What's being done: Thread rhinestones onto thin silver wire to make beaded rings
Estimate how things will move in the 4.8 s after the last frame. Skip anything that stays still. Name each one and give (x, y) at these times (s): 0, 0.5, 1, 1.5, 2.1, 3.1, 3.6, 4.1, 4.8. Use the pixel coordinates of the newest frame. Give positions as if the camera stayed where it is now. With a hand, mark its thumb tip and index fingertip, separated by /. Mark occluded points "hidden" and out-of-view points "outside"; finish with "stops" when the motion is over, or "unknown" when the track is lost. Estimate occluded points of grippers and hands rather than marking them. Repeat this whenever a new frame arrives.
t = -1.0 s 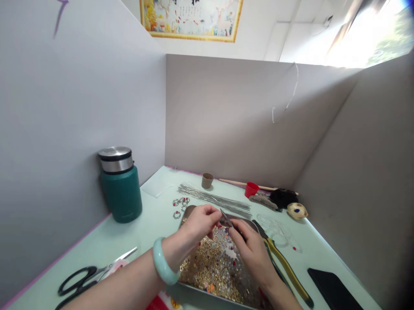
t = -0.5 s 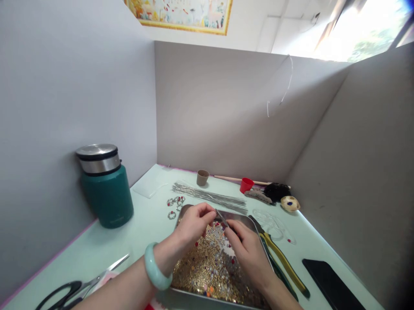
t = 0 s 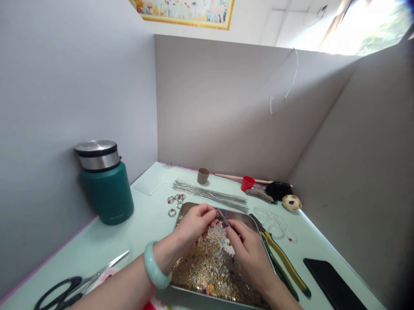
left hand: (220, 211)/(217, 218) (217, 209)/(220, 218) (216, 208)/(218, 220) (217, 210)/(217, 219) (219, 209)/(217, 220) (214, 212)/(210, 222) (216, 215)/(210, 224) (215, 214)/(213, 225) (220, 219)/(214, 228)
right hand: (229, 227)/(222, 226) (231, 227)/(224, 225) (228, 230)/(221, 225) (229, 229)/(220, 224) (229, 229)/(221, 226) (229, 235)/(223, 229) stops

